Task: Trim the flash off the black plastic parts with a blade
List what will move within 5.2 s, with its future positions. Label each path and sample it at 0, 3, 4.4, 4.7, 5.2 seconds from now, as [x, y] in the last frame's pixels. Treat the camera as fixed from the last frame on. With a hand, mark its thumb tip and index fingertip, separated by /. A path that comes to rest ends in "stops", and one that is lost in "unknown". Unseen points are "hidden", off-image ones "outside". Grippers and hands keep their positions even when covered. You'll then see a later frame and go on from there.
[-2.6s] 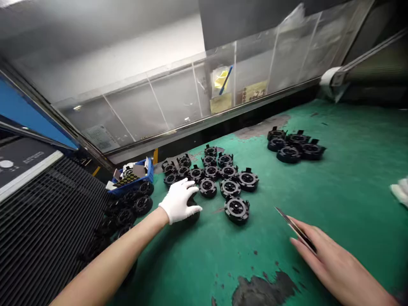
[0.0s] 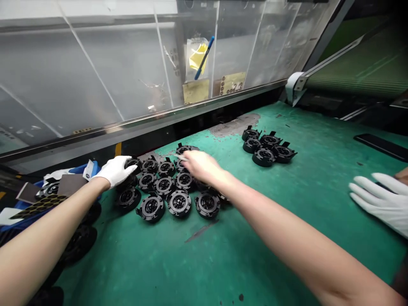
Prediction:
metal craft knife: [182, 157] outside outside outside outside
right hand: [182, 172]/[185, 163] outside outside outside outside

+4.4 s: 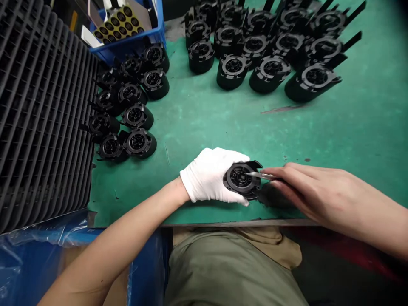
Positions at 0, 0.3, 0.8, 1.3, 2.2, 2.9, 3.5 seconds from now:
metal craft knife: [263, 176] [260, 173] [257, 173] [255, 173] [254, 172] [261, 177] [257, 179]
left hand: [252, 207]/[248, 164] [252, 207]/[247, 163] [251, 206]/[246, 164] [253, 208]/[246, 165] [252, 208]/[246, 165] [253, 210]/[239, 161] [256, 212]/[241, 164]
right hand: [272, 188]/[262, 181] [269, 180]/[264, 180] [266, 176]/[273, 181] [268, 173]/[282, 185] [276, 170]/[280, 183] [275, 191]/[269, 186] [275, 196]/[261, 190]

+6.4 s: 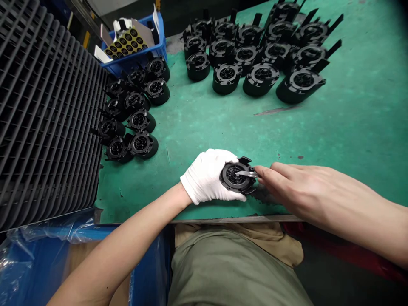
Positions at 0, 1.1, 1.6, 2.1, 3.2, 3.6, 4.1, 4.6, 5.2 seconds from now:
metal craft knife: hidden [268, 167] [272, 156] [256, 171] [251, 176] [251, 176] [254, 182] [258, 182] [263, 182]
left hand: [248, 207]/[238, 164] [236, 193]/[227, 154] [250, 196]/[241, 148] [248, 208]/[239, 165] [252, 207]/[239, 160] [253, 207]/[239, 159] [252, 208]/[238, 159] [260, 199]/[228, 155] [265, 200]/[240, 174]

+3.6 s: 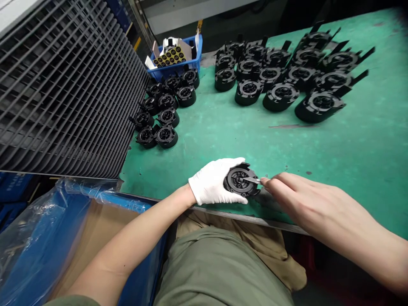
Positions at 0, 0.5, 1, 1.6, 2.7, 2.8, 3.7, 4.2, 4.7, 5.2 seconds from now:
metal craft knife: [256, 181] [258, 186] [261, 186] [265, 187] [282, 185] [285, 176] [278, 173] [264, 178] [261, 179] [262, 181]
round black plastic part: [241, 181] [241, 180] [245, 181] [246, 182] [245, 178] [245, 172] [254, 184] [249, 185] stops
left hand: [252, 208]/[248, 165] [251, 208]/[247, 165] [261, 205]/[238, 159] [266, 205]/[246, 178] [242, 197]/[255, 157] [236, 176]/[248, 152] [244, 197]/[267, 161] [248, 201]/[263, 165] [257, 221]/[262, 170] [257, 219]/[262, 170]

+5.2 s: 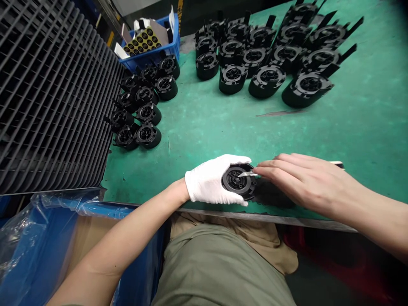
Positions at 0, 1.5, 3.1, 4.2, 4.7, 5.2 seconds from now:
metal craft knife: [251, 174] [257, 185] [261, 177] [260, 173] stops
round black plastic part: [238, 181] [239, 179] [238, 171] stops
left hand: [247, 215]/[250, 163] [251, 206]/[251, 159] [261, 196]/[243, 163] [264, 195]/[242, 170] [260, 196]/[244, 164] [256, 195]/[242, 162]
right hand: [271, 174]/[249, 174] [276, 193]/[252, 183] [277, 187]/[260, 181] [280, 178]/[259, 178] [278, 175]/[255, 175] [277, 172]/[257, 173]

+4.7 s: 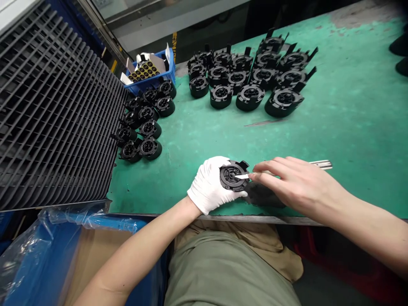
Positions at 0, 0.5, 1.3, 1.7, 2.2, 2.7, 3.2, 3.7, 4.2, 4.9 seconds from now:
metal craft knife: [254, 175] [253, 173] [254, 172] [266, 164] [270, 181] [254, 178] [267, 159] [259, 170] [260, 174] [267, 176]
round black plastic part: [233, 177] [232, 176] [232, 176] [232, 177] [236, 189] [238, 190] [231, 173] [240, 179] stops
left hand: [255, 198]/[239, 169] [252, 198]/[237, 168] [249, 197]/[232, 166] [247, 197]/[226, 166] [243, 223]/[225, 172] [249, 218]/[240, 186] [249, 200]/[231, 163] [254, 206]/[245, 166] [253, 204]/[243, 171] [252, 208]/[240, 169]
right hand: [268, 177]/[249, 178] [267, 174]/[250, 176] [267, 173]/[254, 177] [276, 172]/[260, 164] [270, 183]/[264, 180] [265, 172]/[250, 179] [279, 164]/[265, 162] [272, 169]/[255, 169] [277, 178]/[256, 178] [273, 182]/[263, 177]

